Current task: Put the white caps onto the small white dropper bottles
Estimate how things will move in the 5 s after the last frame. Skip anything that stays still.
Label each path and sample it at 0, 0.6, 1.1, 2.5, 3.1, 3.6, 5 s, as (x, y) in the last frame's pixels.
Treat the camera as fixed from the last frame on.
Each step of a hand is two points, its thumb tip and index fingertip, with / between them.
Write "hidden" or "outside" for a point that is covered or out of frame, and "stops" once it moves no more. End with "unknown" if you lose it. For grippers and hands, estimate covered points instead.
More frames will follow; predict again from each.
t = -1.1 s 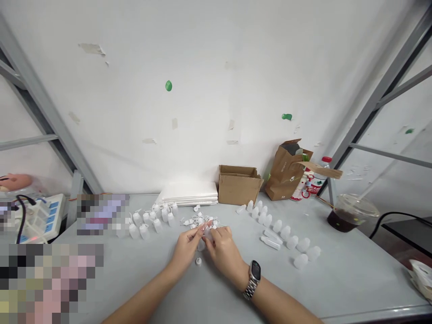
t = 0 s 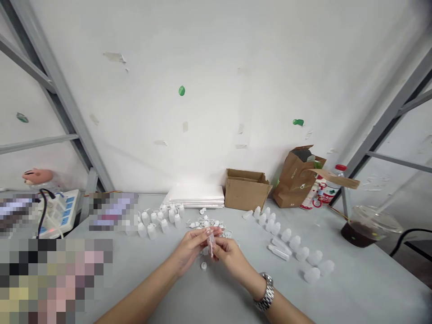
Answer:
small translucent white dropper bottle: (211, 240) (212, 240) (216, 231) (214, 234) (212, 241) (215, 233) (212, 238)
left hand: (211, 230)/(219, 228) (211, 232)/(218, 226) (211, 233)/(213, 228) (202, 222)/(212, 223) (209, 229)/(217, 229) stops
right hand: (209, 241)/(213, 259) (210, 243)/(211, 256) (215, 237)/(216, 238) (213, 239)/(212, 248) (209, 243)/(218, 261) (212, 239)/(211, 242) (211, 243)/(211, 241)

